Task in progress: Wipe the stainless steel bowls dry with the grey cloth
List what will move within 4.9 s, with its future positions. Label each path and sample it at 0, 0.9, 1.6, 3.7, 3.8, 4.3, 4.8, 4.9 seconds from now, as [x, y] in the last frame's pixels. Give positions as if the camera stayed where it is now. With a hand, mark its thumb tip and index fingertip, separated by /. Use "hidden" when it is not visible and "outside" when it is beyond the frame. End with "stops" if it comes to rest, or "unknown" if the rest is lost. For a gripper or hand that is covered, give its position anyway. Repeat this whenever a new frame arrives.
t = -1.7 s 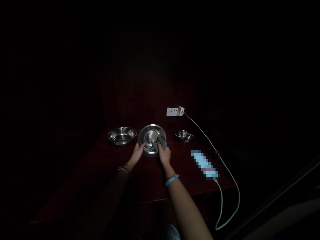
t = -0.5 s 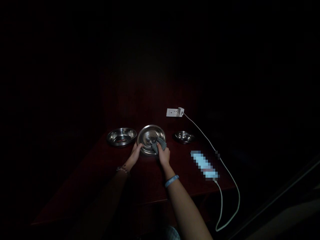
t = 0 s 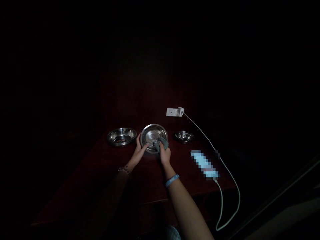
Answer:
medium stainless steel bowl: [154, 139] [150, 141] [153, 139] [151, 140] [151, 141] [151, 140] [149, 143] [150, 142]
left hand: [148, 142]/[142, 133] [140, 141]/[142, 139] [149, 146]/[147, 138] [145, 143]/[144, 136] [145, 142]/[144, 135] [145, 143]/[141, 134] [141, 143]/[141, 134] [142, 142]/[142, 137]

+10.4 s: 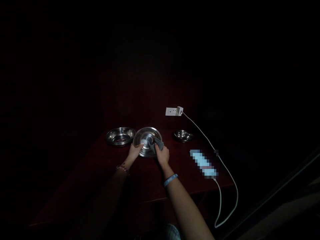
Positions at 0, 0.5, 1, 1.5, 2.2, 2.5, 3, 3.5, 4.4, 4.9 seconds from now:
medium stainless steel bowl: [147, 142] [147, 142] [148, 142] [148, 141] [154, 138] [153, 138] [153, 139] [153, 139] [150, 142] [150, 141]
left hand: [144, 143]/[141, 138] [144, 143]/[141, 139] [142, 142]/[142, 141] [142, 142]/[141, 138] [146, 142]/[144, 136] [150, 146]/[148, 139] [147, 146]/[147, 138] [146, 145]/[147, 139] [144, 146]/[145, 141] [145, 145]/[146, 142]

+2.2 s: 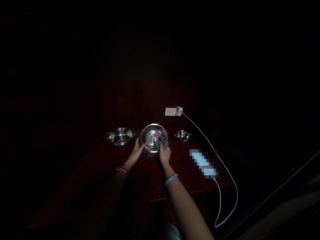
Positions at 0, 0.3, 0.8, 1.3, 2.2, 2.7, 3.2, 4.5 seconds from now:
medium stainless steel bowl: [154, 138] [153, 138] [153, 139] [152, 139] [150, 142] stops
left hand: [146, 143]/[143, 136] [150, 146]/[148, 139] [147, 146]/[147, 138] [146, 145]/[146, 139] [144, 147]/[145, 141] [145, 145]/[145, 142] [147, 145]/[146, 141] [145, 144]/[142, 139]

